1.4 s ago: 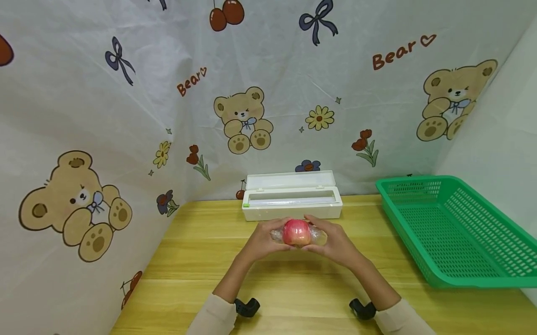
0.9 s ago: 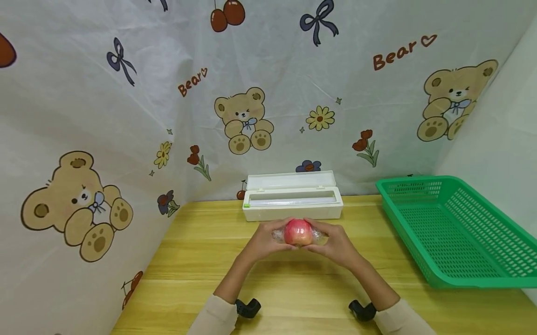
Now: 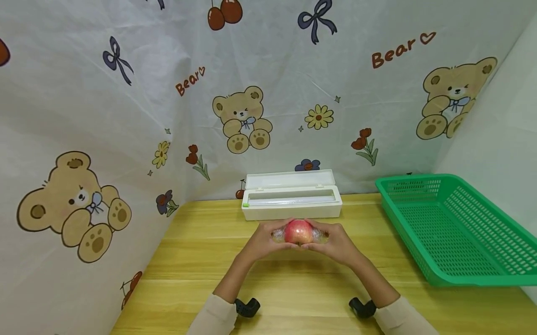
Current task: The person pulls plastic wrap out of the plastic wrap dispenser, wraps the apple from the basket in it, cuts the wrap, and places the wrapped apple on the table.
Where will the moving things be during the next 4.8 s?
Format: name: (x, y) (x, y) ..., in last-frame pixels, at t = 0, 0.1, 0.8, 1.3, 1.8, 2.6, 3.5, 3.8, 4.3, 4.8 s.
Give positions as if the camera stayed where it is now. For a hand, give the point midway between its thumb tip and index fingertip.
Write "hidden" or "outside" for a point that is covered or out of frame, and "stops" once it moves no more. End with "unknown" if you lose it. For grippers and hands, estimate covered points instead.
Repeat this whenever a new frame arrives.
clear plastic wrap sheet: (307, 233) (307, 232) (308, 233) (307, 232) (307, 232) (302, 229) (297, 223) stops

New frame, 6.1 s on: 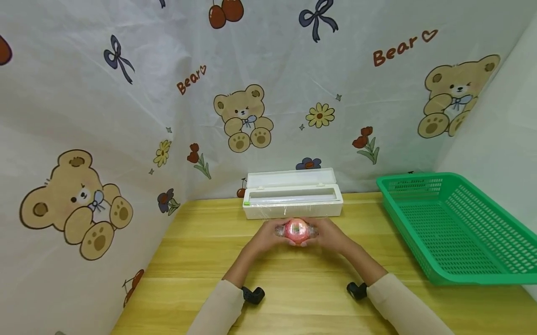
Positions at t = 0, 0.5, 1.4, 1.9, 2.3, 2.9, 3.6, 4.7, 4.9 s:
clear plastic wrap sheet: (294, 221) (292, 219) (297, 220) (291, 223) (289, 223) (286, 223) (279, 224) stops
left hand: (299, 231) (298, 230) (298, 231) (268, 208) (252, 200) stops
right hand: (303, 233) (302, 231) (305, 231) (304, 228) (303, 228) (303, 219) (268, 200) (251, 204) (252, 204)

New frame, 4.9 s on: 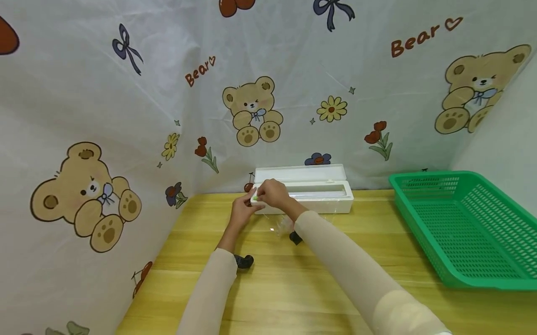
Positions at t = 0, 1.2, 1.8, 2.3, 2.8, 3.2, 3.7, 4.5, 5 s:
green slide cutter: (255, 198) (280, 198) (291, 197) (302, 197) (320, 197) (326, 196) stops
right hand: (260, 200) (289, 199) (298, 199) (309, 198) (327, 197) (333, 197) stops

